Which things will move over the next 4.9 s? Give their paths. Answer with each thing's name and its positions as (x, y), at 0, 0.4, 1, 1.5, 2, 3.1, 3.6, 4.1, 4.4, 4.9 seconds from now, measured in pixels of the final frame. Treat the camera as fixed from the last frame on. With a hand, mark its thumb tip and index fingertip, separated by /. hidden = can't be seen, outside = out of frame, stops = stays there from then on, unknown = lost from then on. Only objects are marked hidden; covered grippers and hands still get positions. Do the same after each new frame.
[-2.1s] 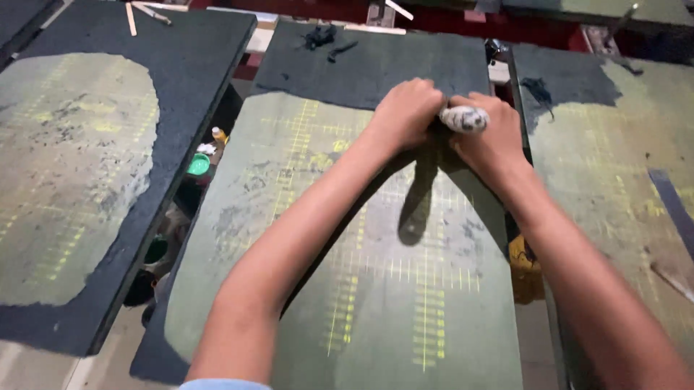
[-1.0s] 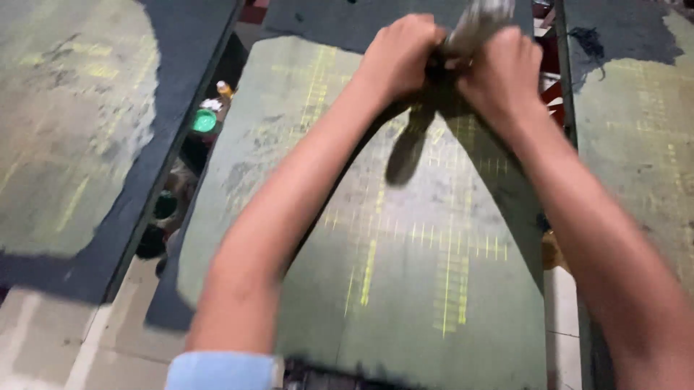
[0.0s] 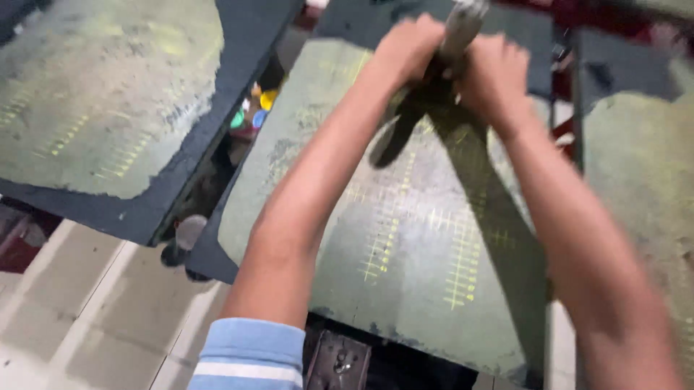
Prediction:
paint-speckled putty knife: (453, 46) (430, 55) (417, 74) (401, 81) (401, 80) (362, 61) outside (570, 14) (445, 171) (440, 171)
left hand: (435, 62)/(435, 46) (409, 70)/(412, 56) (400, 81)/(405, 68) (409, 54)/(403, 53) (383, 79)/(398, 75) (366, 47)/(363, 51) (357, 17)/(363, 18) (339, 44)/(347, 33) (324, 45)/(343, 22) (326, 44)/(332, 37)
right hand: (460, 71)/(467, 65) (441, 75)/(450, 78) (436, 95)/(445, 93) (434, 79)/(426, 70) (425, 96)/(417, 87) (394, 77)/(391, 69) (414, 24)/(406, 33) outside (421, 128)/(412, 111) (430, 129)/(423, 118)

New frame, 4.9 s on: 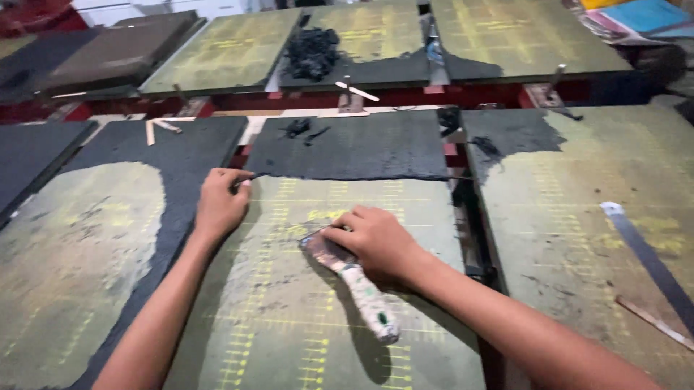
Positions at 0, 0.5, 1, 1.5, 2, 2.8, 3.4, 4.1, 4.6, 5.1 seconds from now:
peeled strip of black rubbery coating: (352, 178) (349, 178) (348, 181) (352, 181) (369, 181) (367, 181) (374, 177) (357, 175) (389, 177) (382, 177)
left hand: (247, 184)/(252, 177) (251, 185)/(252, 179) (249, 183)/(252, 177) (318, 183)/(324, 170) (358, 180)/(352, 178) (378, 163)/(359, 170) (381, 160)/(362, 167) (362, 118)/(359, 153) (411, 168)/(383, 172) (404, 163)/(382, 166)
right hand: (333, 242)/(326, 234) (349, 237)/(329, 233) (348, 233)/(325, 234) (343, 234)/(326, 236) (341, 237)/(329, 237) (346, 231)/(330, 234) (347, 230)/(326, 232) (346, 231)/(328, 232) (353, 229)/(335, 234) (357, 229)/(335, 231)

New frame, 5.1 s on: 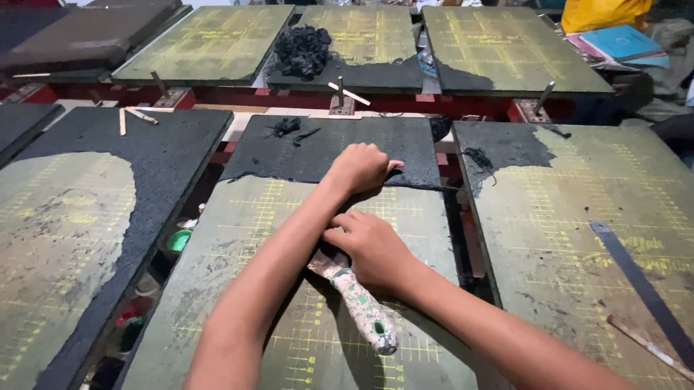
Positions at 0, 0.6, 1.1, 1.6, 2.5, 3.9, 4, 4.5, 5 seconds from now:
peeled strip of black rubbery coating: (374, 184) (371, 183) (403, 187) (393, 184) (440, 194) (416, 154) (412, 154) (360, 175) (343, 189)
left hand: (397, 170)/(374, 172) (403, 116)/(382, 129) (421, 181)/(393, 176) (412, 169)/(392, 178) (451, 193)/(433, 181) (413, 119)/(413, 161) (410, 121)/(412, 162) (380, 160)/(365, 162) (345, 193)/(338, 185)
right hand: (347, 238)/(324, 239) (348, 239)/(326, 239) (349, 245)/(329, 245) (348, 245)/(327, 241) (349, 261)/(346, 258) (337, 256)/(334, 251) (341, 254)/(331, 249) (343, 247)/(320, 240) (344, 246)/(323, 240)

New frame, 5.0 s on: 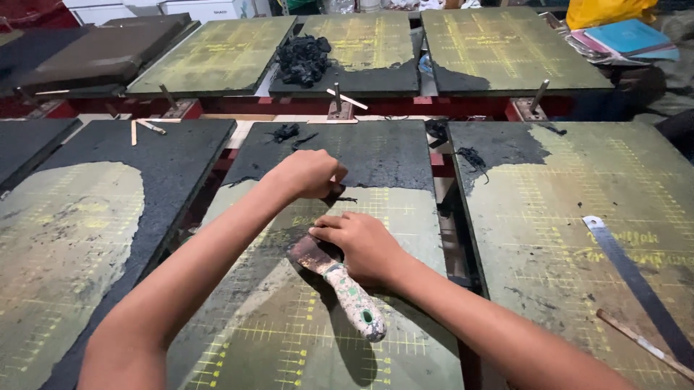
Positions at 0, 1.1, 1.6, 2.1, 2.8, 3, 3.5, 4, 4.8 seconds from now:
peeled strip of black rubbery coating: (336, 187) (266, 166) (277, 198) (268, 197) (253, 181) (254, 180) (249, 157) (210, 130) (207, 142)
left hand: (339, 192)/(333, 184) (267, 157)/(265, 119) (316, 174)/(301, 164) (276, 181)/(273, 171) (277, 179)/(267, 172) (274, 179)/(264, 175) (265, 177)/(257, 169) (256, 168)/(250, 160) (268, 183)/(261, 174)

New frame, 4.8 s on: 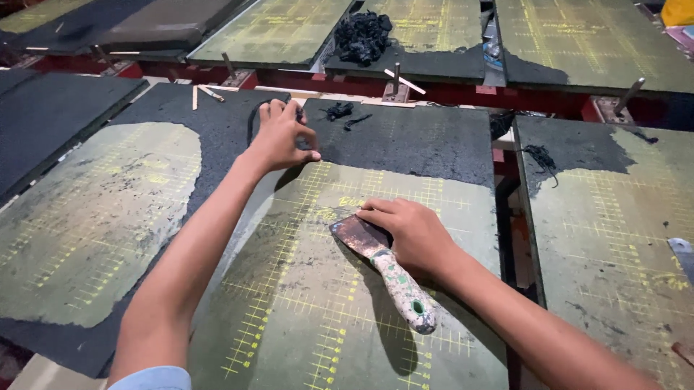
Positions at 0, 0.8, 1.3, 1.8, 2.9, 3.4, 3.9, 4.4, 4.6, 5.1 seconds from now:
peeled strip of black rubbery coating: (266, 112) (270, 148) (274, 148) (268, 141) (318, 194) (323, 207) (297, 112) (258, 82) (248, 77) (231, 91)
left hand: (319, 159)/(313, 150) (302, 142)/(293, 144) (287, 130)/(284, 138) (254, 126)/(265, 120) (330, 165)/(332, 166) (319, 228)/(323, 200) (309, 113)/(328, 111) (268, 79)/(273, 38) (261, 78)/(253, 41) (195, 50)/(242, 89)
right hand: (389, 224)/(364, 219) (391, 223)/(362, 218) (392, 221)/(360, 219) (390, 223)/(362, 219) (384, 230)/(366, 219) (383, 230)/(363, 221) (394, 225)/(365, 217) (412, 231)/(357, 215) (411, 230)/(358, 215) (403, 226)/(356, 217)

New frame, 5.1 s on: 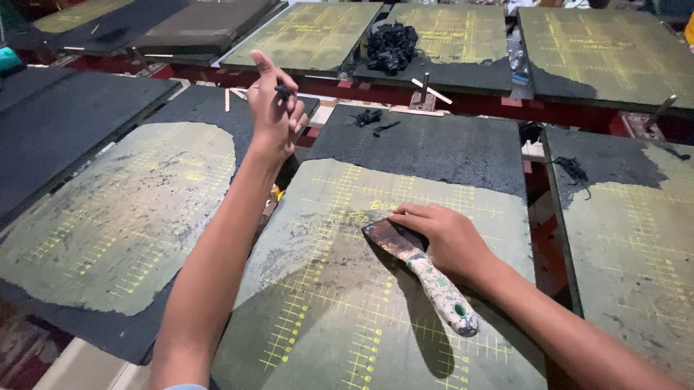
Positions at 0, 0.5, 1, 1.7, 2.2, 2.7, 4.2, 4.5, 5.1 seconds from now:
paint-speckled putty knife: (420, 263) (419, 263) (417, 264) (418, 266) (419, 262) (446, 224) (491, 205) (502, 197) (476, 188)
peeled strip of black rubbery coating: (284, 93) (285, 82) (296, 93) (372, 113) (372, 116) (365, 118) stops
left hand: (256, 54)/(293, 92) (314, 74)/(294, 77) (322, 67)/(322, 108) (371, 115)/(369, 85) (379, 124)/(374, 96) (405, 162)/(403, 159) (400, 171)/(397, 168) stops
right hand: (437, 231)/(391, 219) (439, 231)/(392, 218) (414, 228)/(395, 220) (409, 234)/(396, 220) (411, 230)/(397, 219) (426, 190)/(419, 172) (499, 213)/(475, 194) (499, 204)/(472, 183) (471, 185)/(450, 176)

